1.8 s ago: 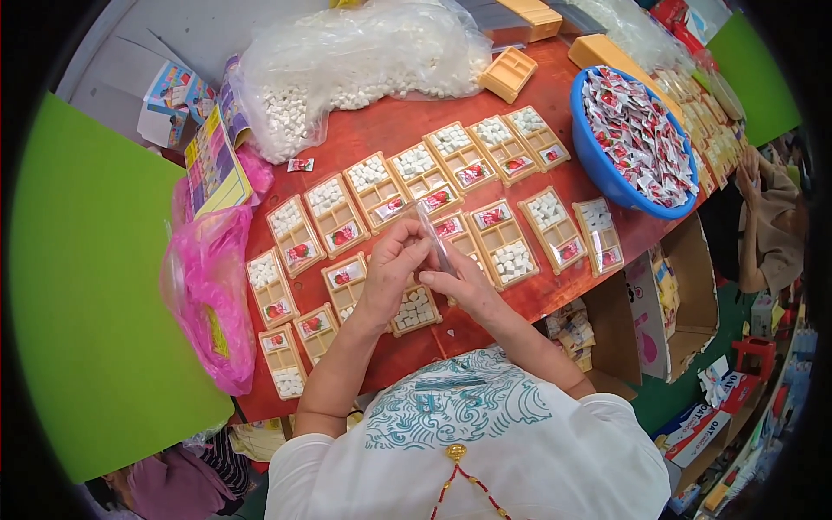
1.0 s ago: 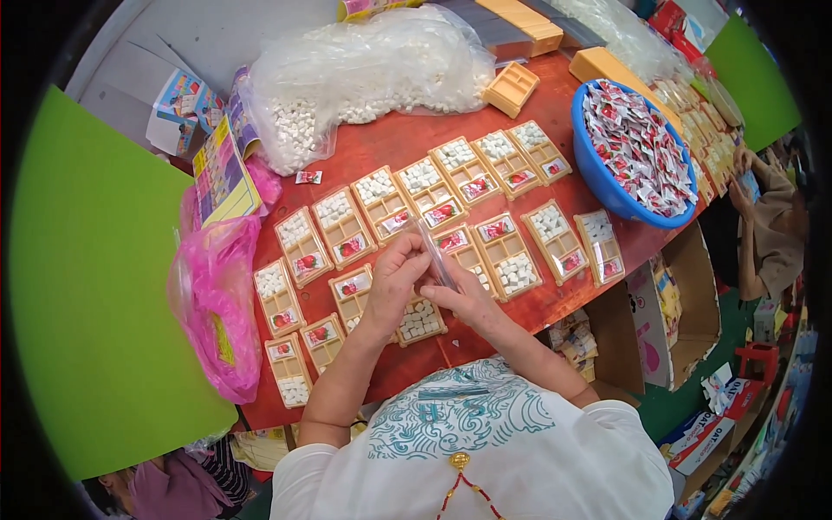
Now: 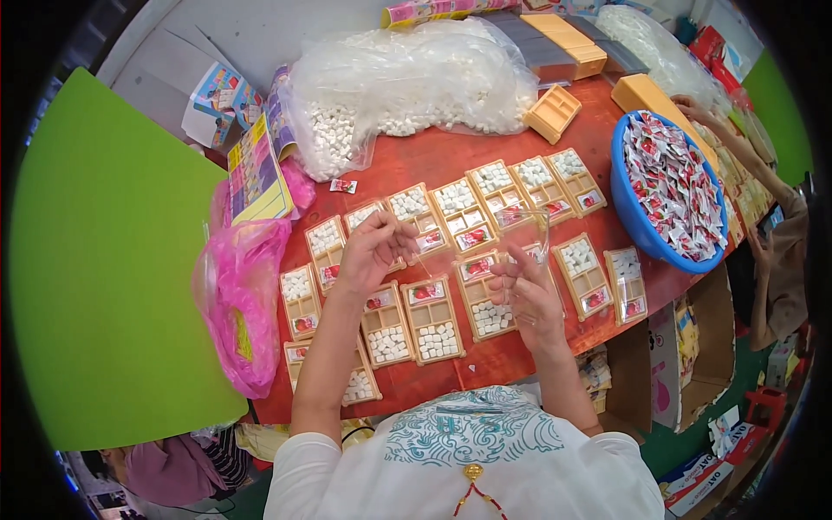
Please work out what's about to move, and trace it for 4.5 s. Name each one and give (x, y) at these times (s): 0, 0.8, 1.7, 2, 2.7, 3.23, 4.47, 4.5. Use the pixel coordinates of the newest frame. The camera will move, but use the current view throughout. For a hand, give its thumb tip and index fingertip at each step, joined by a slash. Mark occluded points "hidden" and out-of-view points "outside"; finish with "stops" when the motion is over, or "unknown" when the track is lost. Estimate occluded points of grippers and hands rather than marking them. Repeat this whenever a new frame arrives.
clear plastic lid: (413, 238) (414, 216) (419, 213) (416, 210) (404, 205) stops
clear plastic lid: (526, 253) (529, 261) (525, 262) (525, 261) (523, 259) (498, 265) (477, 276) (477, 276)
orange tray with white candies and sachet: (419, 221) (419, 221) (420, 213) (416, 210) (404, 205) stops
left hand: (389, 222)/(394, 224) (391, 201)/(395, 205) (422, 203)/(407, 173) (444, 219)/(422, 183) (442, 208)/(412, 177) (481, 273)/(491, 263) (462, 268)/(472, 268) (462, 268)/(472, 268)
right hand: (521, 279)/(510, 246) (531, 287)/(519, 252) (525, 294)/(511, 253) (523, 294)/(509, 255) (519, 297)/(507, 252) (480, 287)/(484, 242) (464, 301)/(456, 266) (464, 302)/(457, 265)

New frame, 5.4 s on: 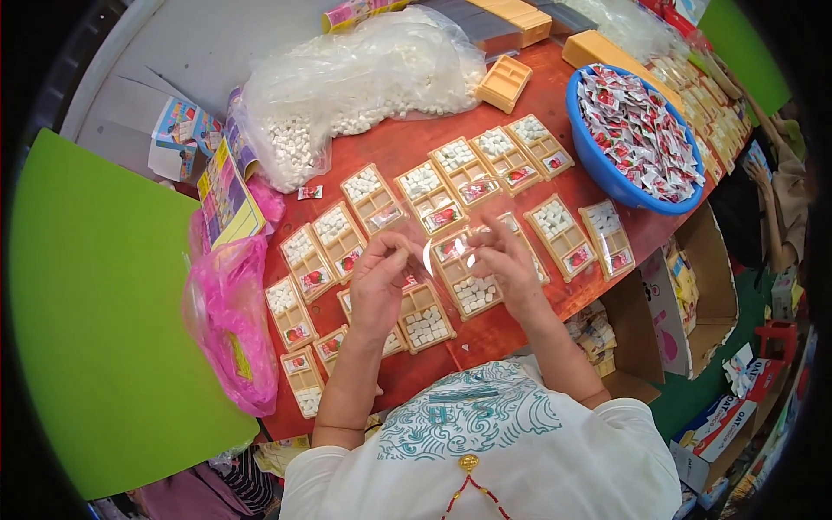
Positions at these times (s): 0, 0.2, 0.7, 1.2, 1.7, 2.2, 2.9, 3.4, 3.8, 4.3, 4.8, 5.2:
clear plastic lid: (424, 255) (409, 223) (427, 202) (427, 201) stops
clear plastic lid: (494, 234) (526, 226) (532, 225) (533, 228) (533, 224) (533, 228) (489, 234) (488, 229) (488, 235) (484, 235) stops
left hand: (398, 247)/(407, 248) (387, 210)/(398, 212) (400, 183)/(406, 189) (397, 189)/(402, 194) (393, 192)/(387, 184) (452, 206)/(429, 171) (486, 230)/(496, 233) (483, 230)/(493, 236) (481, 227)/(491, 236) (479, 228)/(487, 237) (477, 230)/(487, 239) (474, 232)/(483, 241)
right hand: (484, 253)/(480, 220) (513, 243)/(509, 208) (523, 249)/(518, 215) (523, 251)/(516, 216) (522, 253)/(515, 217) (520, 253)/(513, 219) (475, 258)/(473, 219) (481, 259)/(464, 242) (484, 253)/(465, 252) (474, 256)/(459, 250) (474, 257)/(461, 260) (477, 253)/(458, 242)

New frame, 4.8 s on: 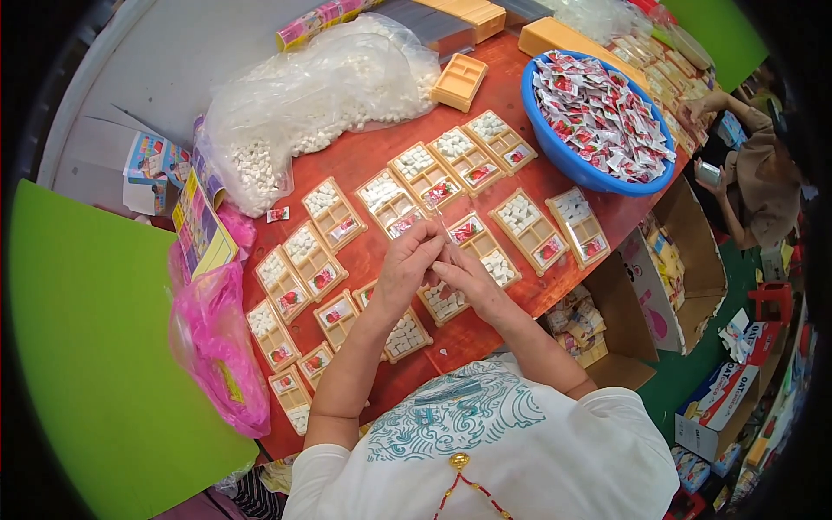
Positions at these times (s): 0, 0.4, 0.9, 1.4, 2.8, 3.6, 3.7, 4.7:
clear plastic lid: (445, 239) (442, 240) (438, 248) (435, 254) (415, 247) (406, 241) (406, 242) (458, 186)
left hand: (438, 235)/(449, 243) (435, 238)/(445, 246) (431, 245)/(442, 252) (427, 247)/(440, 254) (389, 229)/(396, 223) (398, 242)/(389, 188) (401, 240)/(390, 188) (459, 187)/(427, 161)
right hand: (438, 263)/(428, 266) (440, 259)/(423, 248) (441, 268)/(420, 252) (438, 276)/(419, 250) (455, 262)/(433, 235) (432, 261)/(421, 259) (431, 263)/(423, 262) (483, 204)/(482, 167)

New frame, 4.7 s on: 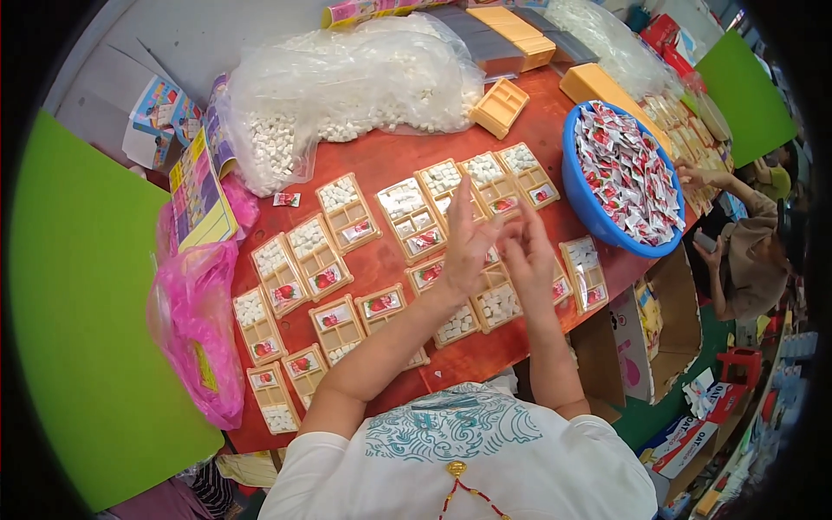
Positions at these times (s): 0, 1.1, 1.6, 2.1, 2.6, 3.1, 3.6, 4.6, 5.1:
clear plastic lid: (487, 214) (448, 193) (448, 197) (445, 196) (443, 197) (445, 196) (449, 197) (443, 192) (445, 199)
left hand: (492, 218)/(460, 182) (437, 234)/(430, 199) (441, 216)/(434, 184) (456, 224)/(444, 187) (453, 222)/(442, 188) (460, 224)/(458, 188) (476, 228)/(462, 189) (317, 154)/(317, 140) (423, 196)/(421, 166)
right hand: (508, 238)/(515, 202) (464, 199)/(468, 184) (459, 210)/(464, 200) (483, 160)/(485, 157) (491, 121)/(491, 116) (498, 130)/(496, 119) (473, 186)/(476, 156) (469, 173)/(462, 155) (444, 202)/(444, 173)

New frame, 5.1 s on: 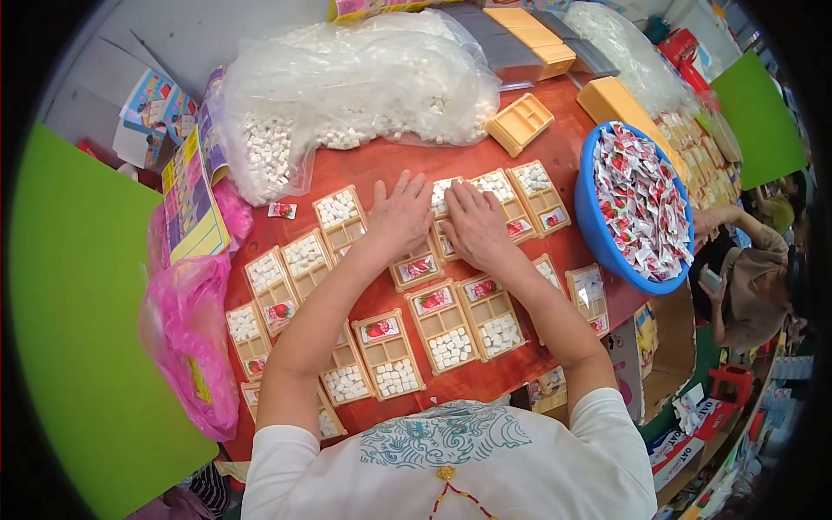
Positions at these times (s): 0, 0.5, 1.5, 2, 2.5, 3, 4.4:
clear plastic lid: (450, 217) (445, 211) (446, 210) (432, 205) (434, 209) (448, 208) (455, 218)
left hand: (426, 212)/(426, 180) (436, 226)/(449, 194) (448, 223)/(450, 198) (454, 223)/(447, 189) (471, 231)/(450, 190) (484, 231)/(461, 192) (345, 354)/(319, 318)
right hand: (449, 221)/(451, 190) (446, 226)/(452, 199) (456, 256)/(461, 246) (475, 221)/(476, 214) (456, 187)/(468, 167) (466, 185)/(476, 159) (493, 330)/(487, 329)

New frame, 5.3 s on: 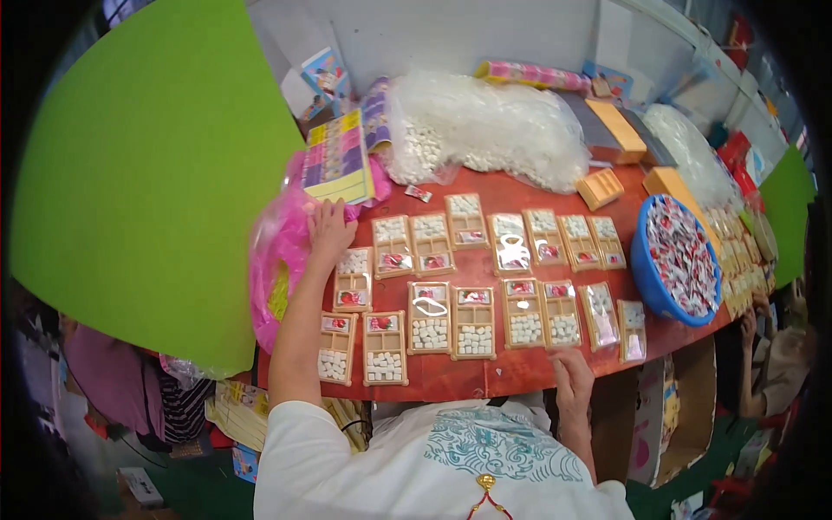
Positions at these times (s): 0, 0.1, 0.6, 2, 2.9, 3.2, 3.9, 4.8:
bunch of clear plastic lids: hidden hidden hidden hidden hidden (588, 154) (599, 141) (557, 271)
left hand: (352, 222)/(339, 199) (354, 215)/(342, 192) (351, 191)/(350, 181) (414, 302)/(414, 284) (414, 300)/(415, 284) (419, 299)/(421, 284) (429, 306)/(433, 287) (529, 265)/(535, 264)
right hand: (557, 362)/(553, 359) (548, 357)/(543, 353) (534, 360)/(532, 357) (586, 148)/(582, 149) (586, 146)/(582, 146) (586, 150)/(582, 149) (592, 135)/(590, 137) (572, 278)/(565, 275)

